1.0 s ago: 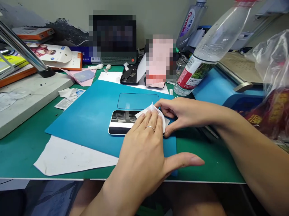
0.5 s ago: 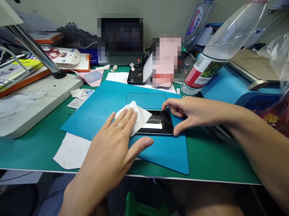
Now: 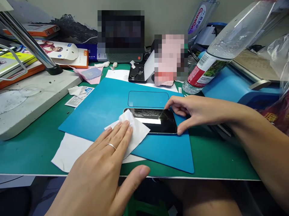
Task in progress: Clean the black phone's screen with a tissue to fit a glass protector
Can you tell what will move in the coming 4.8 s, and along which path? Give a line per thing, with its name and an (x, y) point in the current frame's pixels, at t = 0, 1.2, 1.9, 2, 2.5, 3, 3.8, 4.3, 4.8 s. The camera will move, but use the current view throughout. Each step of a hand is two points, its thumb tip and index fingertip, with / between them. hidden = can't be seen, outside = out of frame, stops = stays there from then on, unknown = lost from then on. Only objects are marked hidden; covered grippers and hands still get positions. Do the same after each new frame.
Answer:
white tissue: (131, 131) (167, 120) (130, 129) (130, 131) (163, 131) (172, 118) (128, 124) (172, 124) (142, 113)
left hand: (145, 166)/(135, 128) (194, 141)/(173, 116) (127, 152)/(136, 123) (123, 157)/(136, 128) (169, 157)/(170, 131) (192, 132)/(175, 113) (130, 148)/(132, 120) (188, 143)/(173, 122) (154, 125)/(143, 110)
right hand: (175, 135)/(167, 111) (176, 137)/(170, 115) (174, 134)/(165, 112) (175, 134)/(166, 112) (177, 134)/(168, 114) (178, 137)/(164, 114) (176, 132)/(159, 108) (170, 102)/(161, 94) (169, 109)/(159, 90)

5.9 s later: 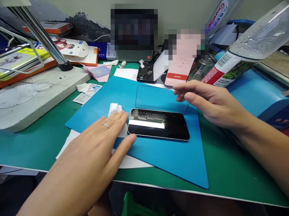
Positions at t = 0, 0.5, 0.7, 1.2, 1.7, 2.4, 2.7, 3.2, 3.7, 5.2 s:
white tissue: (116, 115) (120, 124) stops
clear glass screen protector: (163, 100) (157, 106) (157, 112) (159, 117) (159, 121) (158, 123) (158, 123) stops
left hand: (136, 137)/(133, 112) (138, 118)/(133, 99) (139, 116)/(129, 99) (146, 122)/(141, 107) (143, 122)/(139, 103) (141, 129)/(141, 106) (141, 130)/(140, 108) (142, 131)/(140, 109) (144, 132)/(140, 110) (145, 134)/(138, 111)
right hand: (182, 95)/(171, 90) (180, 107)/(178, 106) (182, 119)/(177, 116) (181, 128)/(172, 123) (179, 135)/(162, 103) (178, 146)/(160, 109) (178, 148)/(160, 110) (178, 148)/(159, 112) (177, 148)/(158, 112) (185, 121)/(171, 115)

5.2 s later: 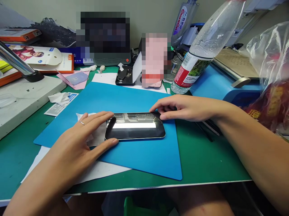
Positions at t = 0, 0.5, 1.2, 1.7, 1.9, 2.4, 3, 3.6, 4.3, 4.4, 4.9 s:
white tissue: (94, 131) (94, 131) (93, 125) (105, 124) (109, 124) (142, 123) (165, 124) (108, 117) (146, 118) (127, 116) (125, 115)
left hand: (120, 136)/(115, 115) (114, 134)/(108, 108) (92, 124)/(94, 129) (104, 124)/(107, 128) (109, 124)/(111, 127) (146, 134)/(146, 129) (190, 147)/(166, 125) (125, 138)/(117, 115) (183, 156)/(157, 122) (160, 147)/(142, 118) (157, 139)/(139, 115)
right hand: (158, 118)/(149, 114) (157, 118)/(149, 113) (151, 99)/(148, 104) (149, 104)/(147, 107) (149, 104)/(147, 107) (149, 105)/(146, 108) (148, 104)/(147, 108) (149, 101)/(148, 105) (149, 104)/(147, 108) (149, 104)/(147, 108) (149, 103)/(145, 108)

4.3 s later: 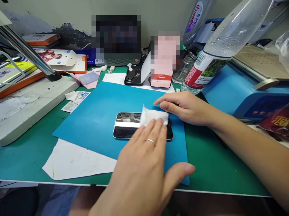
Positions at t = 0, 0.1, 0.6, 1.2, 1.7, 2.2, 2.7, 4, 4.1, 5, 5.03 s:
white tissue: (154, 119) (135, 116) (133, 115) (128, 118) (131, 111) (157, 116) (122, 116) (155, 124) (149, 122) (144, 119) (144, 119)
left hand: (192, 161)/(165, 124) (167, 150)/(149, 119) (164, 142)/(147, 115) (152, 149)/(144, 122) (163, 136)/(147, 113) (202, 164)/(172, 123) (138, 148)/(138, 122) (172, 162)/(170, 135) (161, 154)/(163, 133) (145, 144)/(161, 129) (145, 145)/(162, 129)
right hand: (157, 105)/(155, 109) (158, 105)/(155, 109) (157, 104)/(153, 109) (169, 141)/(154, 115) (170, 142)/(155, 115) (170, 140)/(153, 111) (170, 137)/(153, 113) stops

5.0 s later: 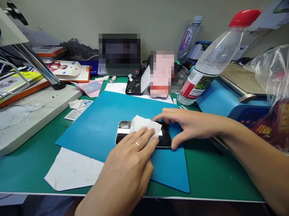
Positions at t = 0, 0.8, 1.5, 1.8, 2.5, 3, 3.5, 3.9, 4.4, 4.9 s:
white tissue: (145, 128) (118, 132) (153, 135) (147, 132) (146, 127) (124, 126) (110, 124) (137, 124) (147, 124) (115, 126)
left hand: (146, 153)/(161, 138) (120, 160)/(132, 142) (164, 168)/(169, 144) (152, 161)/(161, 141) (171, 146)/(166, 127) (137, 145)/(137, 125) (126, 143)/(126, 124) (164, 146)/(156, 126) (178, 152)/(167, 127) (136, 147)/(133, 126)
right hand: (169, 147)/(151, 122) (169, 145)/(152, 121) (169, 147)/(150, 121) (169, 147)/(150, 121) (168, 147)/(150, 120) (162, 127)/(151, 117) (159, 112)/(150, 118) (157, 131)/(152, 122) (169, 150)/(152, 117) (168, 146)/(152, 115)

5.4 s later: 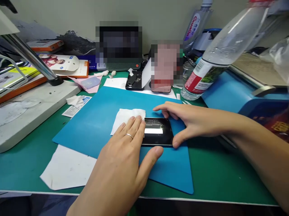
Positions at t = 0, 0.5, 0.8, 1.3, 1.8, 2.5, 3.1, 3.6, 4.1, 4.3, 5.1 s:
white tissue: (129, 120) (156, 122) (147, 129) (117, 123) (147, 123) (133, 126) (130, 124) (160, 127) (111, 123) (106, 121) (106, 115)
left hand: (161, 146)/(147, 120) (213, 166)/(177, 126) (193, 178)/(168, 136) (146, 151)/(135, 122) (197, 163)/(165, 123) (168, 165)/(152, 130) (169, 159)/(149, 125) (233, 188)/(180, 133) (135, 145)/(127, 118) (127, 142)/(121, 117) (119, 137)/(117, 124)
right hand: (170, 146)/(153, 112) (171, 147)/(151, 108) (171, 147)/(151, 108) (170, 143)/(152, 110) (170, 147)/(151, 108) (170, 148)/(151, 108) (168, 130)/(151, 112) (185, 108)/(152, 112) (176, 109)/(153, 114) (171, 110)/(152, 113) (118, 113)/(118, 117)

